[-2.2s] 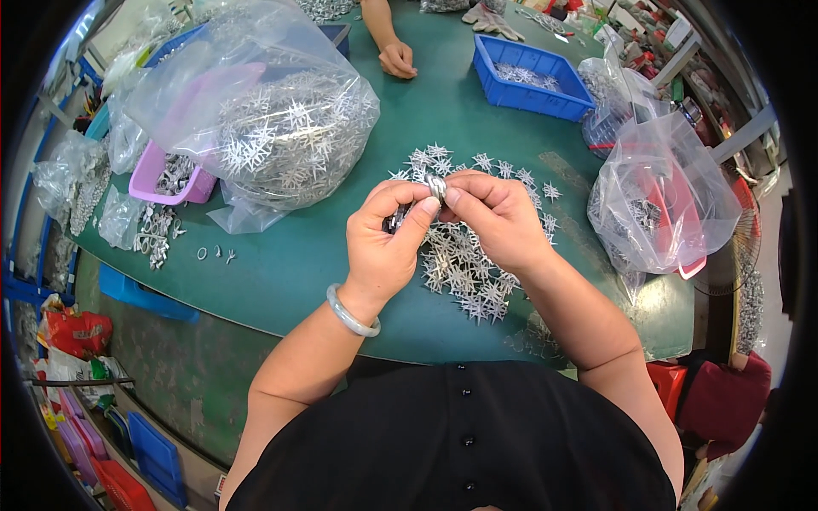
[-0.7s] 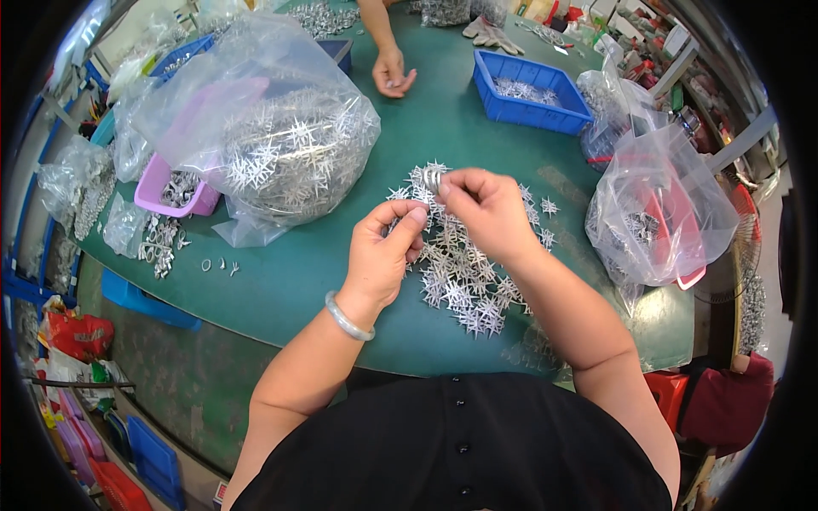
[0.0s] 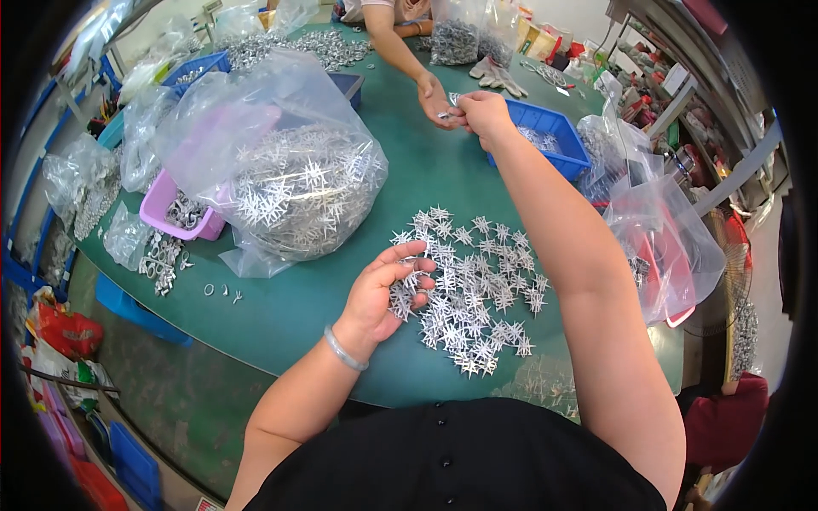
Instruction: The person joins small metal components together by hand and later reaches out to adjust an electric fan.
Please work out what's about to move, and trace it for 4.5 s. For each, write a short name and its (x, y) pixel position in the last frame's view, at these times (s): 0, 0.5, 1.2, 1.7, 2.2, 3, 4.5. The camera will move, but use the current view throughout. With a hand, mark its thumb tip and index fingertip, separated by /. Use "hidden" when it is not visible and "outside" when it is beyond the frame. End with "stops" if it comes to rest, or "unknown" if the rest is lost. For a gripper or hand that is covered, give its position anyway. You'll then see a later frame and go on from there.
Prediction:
bunch of silver star-shaped metal pieces: (404, 293) (404, 284) (428, 293) (493, 345) (509, 370) (507, 374) (496, 365)
silver star-shaped metal piece: hidden hidden (467, 270) (540, 343) (550, 366) (547, 369) (534, 369)
left hand: (408, 266)/(423, 245) (408, 260)/(419, 237) (452, 279)/(452, 269) (524, 342)/(524, 341) (536, 363)/(536, 364) (534, 367)/(534, 367) (519, 363)/(523, 358)
right hand: (457, 99)/(453, 101) (469, 161)/(466, 154) (483, 273)/(493, 246) (529, 358)/(543, 330) (564, 374)/(557, 366) (563, 375)/(556, 366) (552, 384)/(553, 374)

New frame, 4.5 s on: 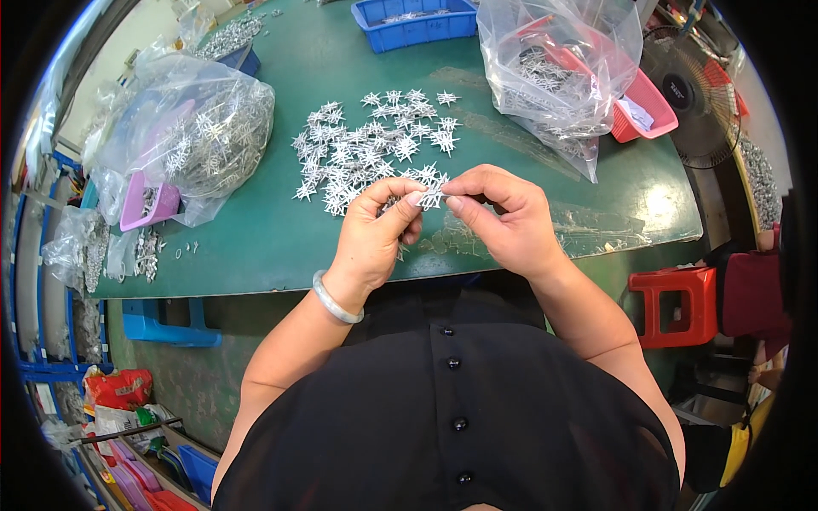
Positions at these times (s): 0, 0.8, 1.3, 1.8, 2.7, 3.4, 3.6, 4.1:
bunch of silver star-shaped metal pieces: (389, 206) (387, 216) (383, 206) (410, 243) (401, 245) (391, 244) stops
silver star-shaped metal piece: (431, 195) (434, 194) (430, 202) (429, 208) (412, 223) (405, 221) stops
left hand: (416, 196)/(421, 191) (416, 201)/(415, 200) (410, 192)/(413, 198) (419, 196)/(427, 206) (402, 204)/(408, 209) (383, 211)/(390, 211) (379, 209)/(385, 208) (381, 212)/(389, 200)
right hand: (456, 203)/(450, 190) (461, 194)/(444, 185) (456, 199)/(443, 202) (447, 211)/(439, 217) (446, 224)/(440, 226) (442, 181)/(440, 164) (450, 173)/(452, 163) (464, 177)/(456, 165)

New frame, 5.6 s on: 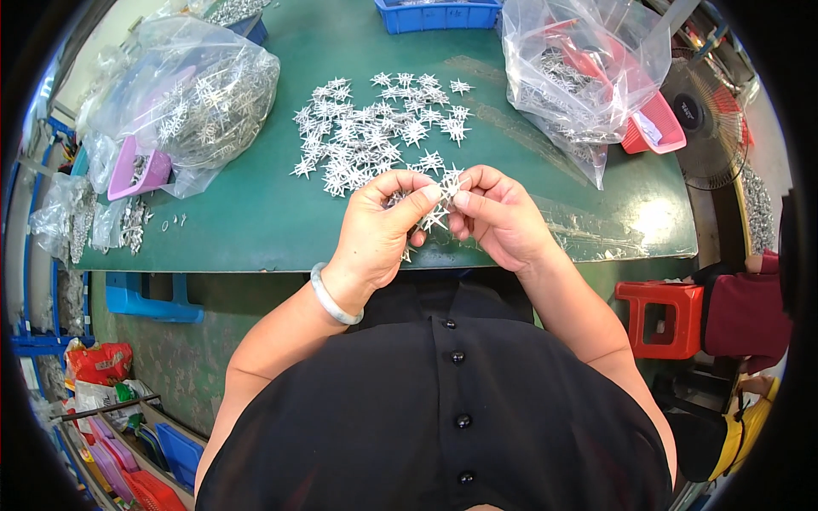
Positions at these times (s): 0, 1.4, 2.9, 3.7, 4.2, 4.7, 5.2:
bunch of silver star-shaped metal pieces: (422, 217) (364, 203) (416, 159) (446, 184) (450, 187) (437, 185) (433, 181)
silver star-shaped metal piece: (449, 189) (452, 180) (437, 152) (457, 185) hidden hidden hidden
left hand: (433, 190)/(432, 186) (362, 166)/(360, 158) (414, 178)/(415, 156) (432, 190)/(436, 179) (435, 198)/(443, 183) (423, 193)/(426, 180) (420, 191)/(421, 178)
right hand: (463, 195)/(461, 190) (470, 198)/(465, 184) (441, 163)/(445, 151) (456, 191)/(459, 180) (463, 192)/(465, 183) (467, 187)/(468, 163) (466, 191)/(471, 168)

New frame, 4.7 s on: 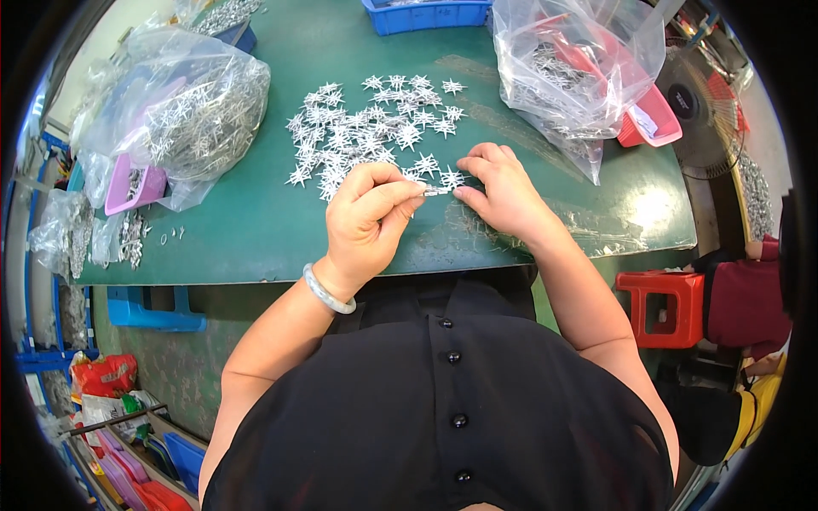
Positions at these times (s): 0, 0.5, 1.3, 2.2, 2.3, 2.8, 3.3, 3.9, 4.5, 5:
bunch of silver star-shaped metal pieces: (432, 190) (428, 187) (414, 182) (443, 191) (442, 194) (430, 203) (422, 214) (330, 157) (602, 152) (684, 201)
silver star-shaped metal piece: (451, 179) (456, 180) (448, 183) (454, 191) (453, 194) (439, 202) (431, 216) hidden hidden hidden
left hand: (418, 199)/(421, 187) (416, 197)/(416, 184) (405, 195)/(405, 184) (431, 201)/(435, 188) (431, 203)/(434, 192) (422, 217)/(422, 205) (409, 224)/(409, 215) (326, 170)/(324, 166) (600, 142)/(598, 138) (683, 188)/(683, 186)
right hand: (463, 189)/(463, 165) (462, 192)/(466, 169) (457, 190)/(465, 179) (453, 201)/(463, 190) (451, 205)/(460, 194) (440, 218)/(441, 207) (452, 233)/(449, 219) (675, 275)/(675, 274) (738, 149)/(739, 156) (731, 122)/(731, 125)

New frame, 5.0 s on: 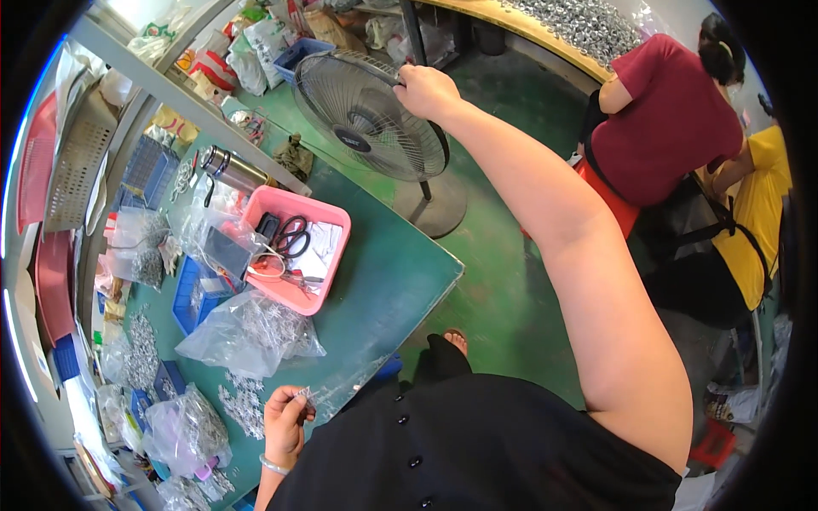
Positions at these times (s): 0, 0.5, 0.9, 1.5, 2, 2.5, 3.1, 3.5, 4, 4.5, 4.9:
bunch of silver star-shaped metal pieces: (305, 396) (326, 377) (325, 384) (321, 369) (315, 370) (322, 334) (331, 334) (333, 336) (347, 348) (358, 364) (358, 350)
electric pedestal fan: (362, 128) (360, 122) (348, 112) stops
left hand: (297, 393)/(297, 391) (321, 380)/(321, 380) (322, 385)/(322, 386) (320, 373)/(320, 374) (307, 369)/(308, 370) (320, 340)/(319, 340) (328, 338)/(328, 337) (330, 341)/(329, 339) (345, 354)/(344, 353) (351, 367)/(350, 365) (352, 353)/(350, 353)
right hand: (393, 90)/(403, 84) (380, 101)/(394, 93) (455, 134)/(468, 132) (448, 112)/(456, 109) (463, 211)/(469, 207) (532, 309)/(536, 309) (550, 251)/(553, 253) (531, 250)/(534, 249) (521, 241)/(522, 242) stops

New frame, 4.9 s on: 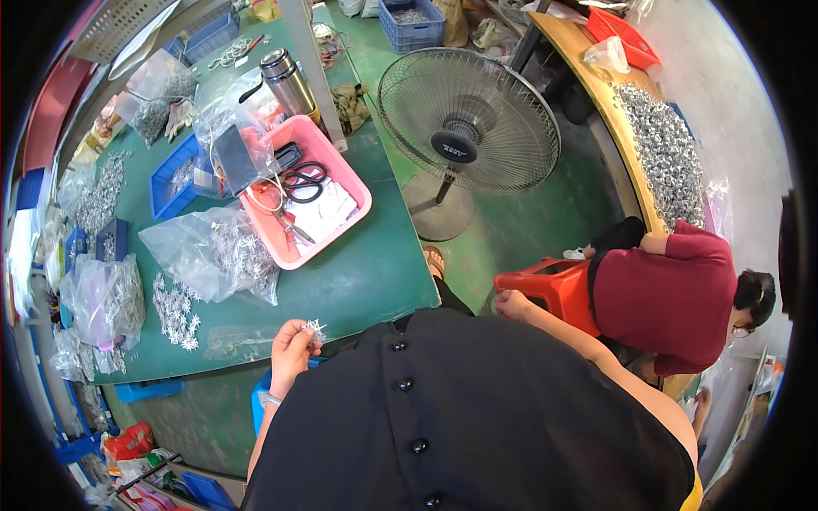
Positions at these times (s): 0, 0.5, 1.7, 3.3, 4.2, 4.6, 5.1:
bunch of silver star-shaped metal pieces: (314, 330) (323, 331) (317, 314) (335, 328) (331, 328) stops
left hand: (308, 329)/(306, 328) (316, 330)/(315, 330) (313, 315)/(312, 315) (327, 325)/(327, 327) unknown
right hand: (493, 305)/(496, 306) (502, 308)/(504, 310) (499, 303)/(500, 305) (502, 310)/(505, 312) (499, 307)/(501, 309) (500, 306)/(501, 307) (501, 292)/(503, 281)

